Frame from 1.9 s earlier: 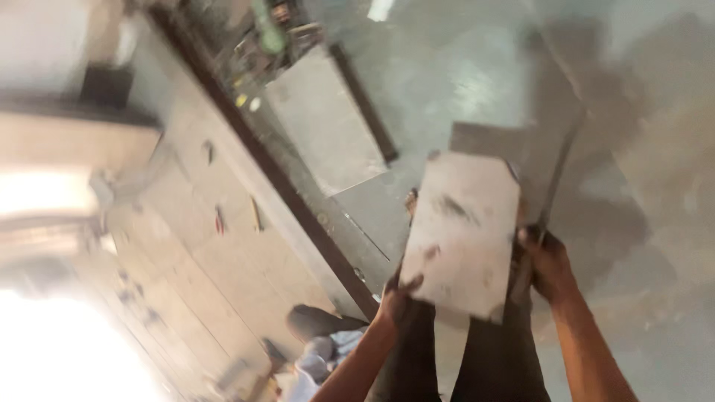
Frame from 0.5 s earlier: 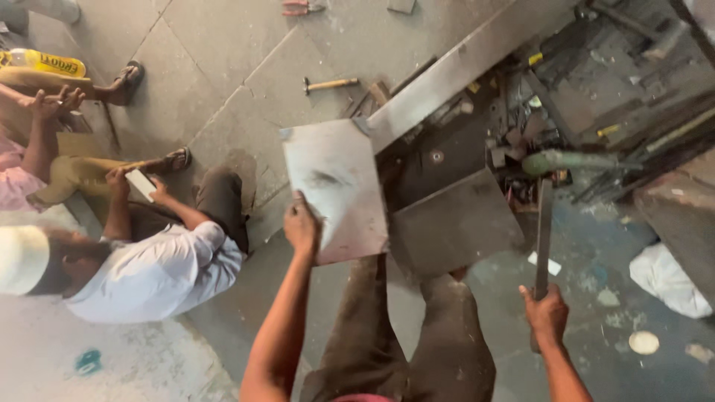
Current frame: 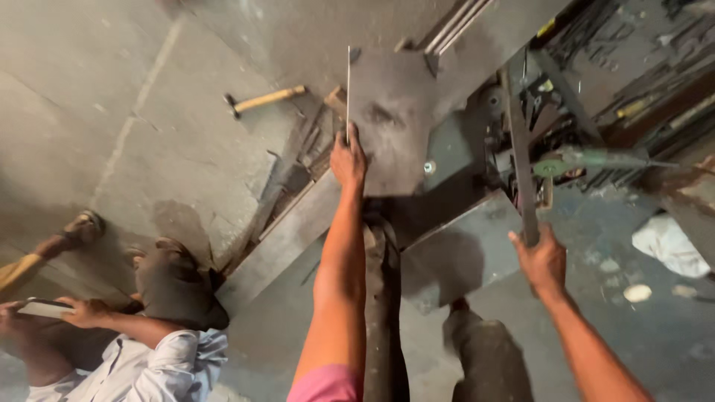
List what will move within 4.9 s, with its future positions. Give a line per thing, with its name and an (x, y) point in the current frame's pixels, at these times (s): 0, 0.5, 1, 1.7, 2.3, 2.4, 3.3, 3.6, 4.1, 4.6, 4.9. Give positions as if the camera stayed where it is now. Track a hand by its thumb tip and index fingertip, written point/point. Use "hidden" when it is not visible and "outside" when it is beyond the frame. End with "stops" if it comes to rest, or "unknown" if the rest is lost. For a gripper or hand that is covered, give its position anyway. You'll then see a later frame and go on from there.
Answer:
rectangular sheet metal plate: (390, 121) (407, 115) (400, 127) (397, 125) (401, 119) (401, 117) (397, 115) (394, 111) stops
flat metal file with wooden handle: (523, 170) (547, 86) (507, 70) (410, 55) (410, 43) (415, 45) (410, 45) (432, 94) (410, 36) (411, 31) (400, 30)
left hand: (354, 130)/(349, 139) (382, 118)/(359, 128) (374, 105)/(351, 120) (365, 109)/(352, 124) (356, 109)/(355, 128) (357, 104)/(359, 123) (354, 102)/(359, 121) stops
right hand: (510, 241)/(531, 236) (527, 151)/(556, 141) (496, 125)/(518, 117) (443, 96)/(440, 69) (436, 87)/(435, 65) (439, 84)/(438, 60) (433, 88)/(433, 62) (437, 110)/(436, 83) (434, 83)/(433, 57) (431, 79)/(431, 54) (419, 70)/(417, 43)

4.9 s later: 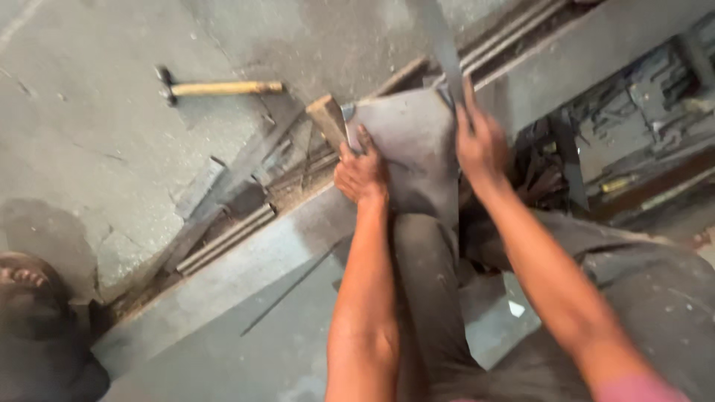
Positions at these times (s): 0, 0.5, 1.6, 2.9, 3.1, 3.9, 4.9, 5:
rectangular sheet metal plate: (407, 155) (408, 164) (406, 159) (406, 184) (410, 173) (409, 161) (402, 164) (406, 158)
flat metal file with wooden handle: (451, 69) (476, 96) (500, 196) (445, 127) (531, 160) (484, 157) (535, 127) (501, 109)
left hand: (363, 128)/(352, 149) (369, 132)/(354, 150) (364, 129)/(345, 144) (376, 132)/(355, 139) (375, 131)/(358, 148) (374, 130)/(359, 151) (366, 130)/(352, 152) (368, 129)/(354, 150)
right hand: (460, 122)/(469, 92) (477, 132)/(501, 96) (491, 206)/(486, 158) (451, 165)/(455, 118) (515, 187)/(518, 133) (471, 183)/(481, 134) (547, 142)/(512, 108) (512, 129)/(491, 114)

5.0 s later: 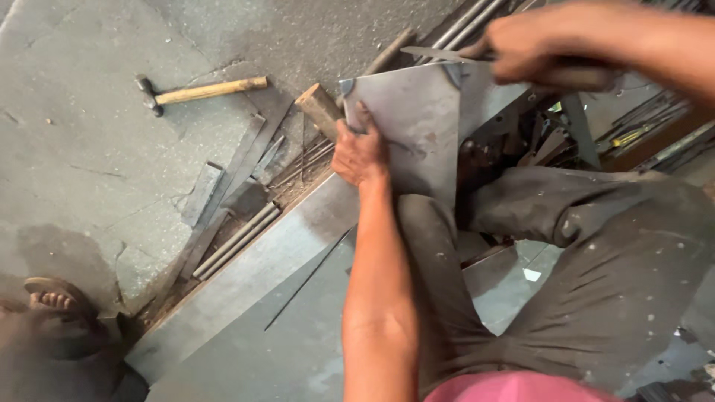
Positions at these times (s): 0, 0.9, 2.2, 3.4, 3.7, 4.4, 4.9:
rectangular sheet metal plate: (407, 132) (407, 139) (406, 141) (402, 133) (392, 135) (390, 141) (395, 131)
flat metal file with wooden handle: (503, 65) (490, 87) (471, 65) (471, 115) (449, 69) (470, 48) (627, 39)
left hand: (363, 104)/(352, 130) (368, 104)/(356, 130) (364, 106)/(353, 130) (347, 105)/(329, 124) (343, 108)/(329, 129) (340, 106)/(325, 128) (360, 94)/(343, 111)
right hand: (516, 84)/(492, 71) (509, 100)/(489, 75) (472, 118)/(483, 46) (460, 150)/(472, 94) (438, 96)/(447, 44) (476, 64)/(495, 23) (599, 59)/(629, 18)

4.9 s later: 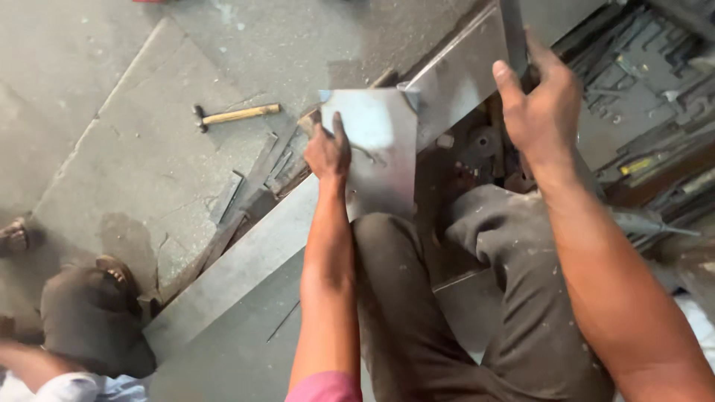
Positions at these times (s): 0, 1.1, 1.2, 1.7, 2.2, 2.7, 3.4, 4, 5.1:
rectangular sheet metal plate: (373, 148) (348, 171) (347, 166) (347, 178) (339, 170) (334, 162) stops
flat metal file with wooden handle: (517, 50) (411, 107) (395, 111) (418, 151) (411, 136) (366, 80) (401, 126) (369, 80) (408, 132)
left hand: (337, 114)/(328, 131) (337, 105)/(327, 122) (337, 110)/(333, 134) (342, 130)/(337, 150) (334, 111)/(329, 136) (334, 111)/(328, 135) (330, 103)/(325, 128) (332, 111)/(330, 131) (331, 103)/(327, 128)
right hand: (496, 68)/(517, 33) (431, 145)/(434, 110) (424, 145)/(421, 116) (438, 169)/(428, 145) (430, 155)/(419, 128) (403, 120)/(389, 94) (419, 139)/(407, 113) (402, 115)/(390, 89) (427, 146)/(416, 119)

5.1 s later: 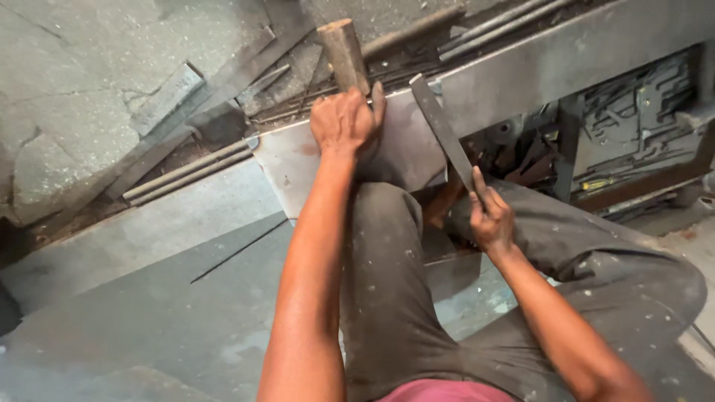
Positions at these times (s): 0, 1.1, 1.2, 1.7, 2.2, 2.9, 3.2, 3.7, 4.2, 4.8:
rectangular sheet metal plate: (357, 152) (356, 152) (352, 152) (350, 151) (353, 147) (355, 148) (355, 149) (357, 153) (349, 140) (352, 147)
flat metal file with wooden handle: (454, 150) (431, 76) (443, 123) (445, 137) (496, 144) (437, 87) (438, 69) (440, 79) (437, 63) (487, 88)
left hand: (379, 86)/(357, 110) (377, 83)/(358, 111) (377, 81)/(358, 109) (376, 80)/(356, 106) (373, 80)/(354, 107) (376, 84)/(358, 107) (374, 86)/(357, 109) (371, 81)/(353, 103) (369, 84)/(350, 103) (356, 77)/(347, 96)
right hand: (467, 171)/(469, 142) (454, 136)/(457, 109) (461, 160)/(464, 131) (464, 167)/(465, 138) (488, 176)/(489, 130) (435, 132)/(444, 86) (428, 120)/(450, 75) (437, 113)/(433, 63) (427, 96)/(443, 29) (500, 108)/(466, 82)

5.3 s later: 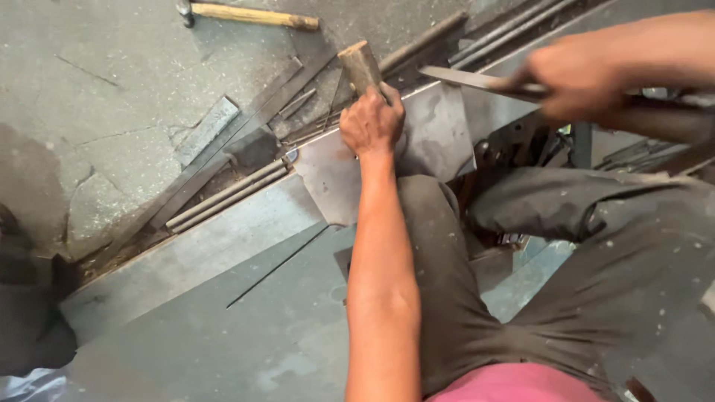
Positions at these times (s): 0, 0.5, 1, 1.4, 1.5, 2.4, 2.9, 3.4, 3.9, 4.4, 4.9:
flat metal file with wooden handle: (542, 97) (484, 145) (466, 73) (478, 60) (527, 63) (488, 98) (463, 95) (494, 101) (473, 84) (449, 60) (452, 94)
right hand: (551, 109)/(503, 86) (503, 192)/(480, 129) (464, 132)/(464, 63) (479, 114)/(482, 68) (508, 80)/(520, 68) (515, 115)/(510, 94) (460, 137)/(453, 77) (490, 124)/(497, 68) (453, 107)/(494, 62) (466, 106)/(474, 77) (473, 137)/(479, 109)

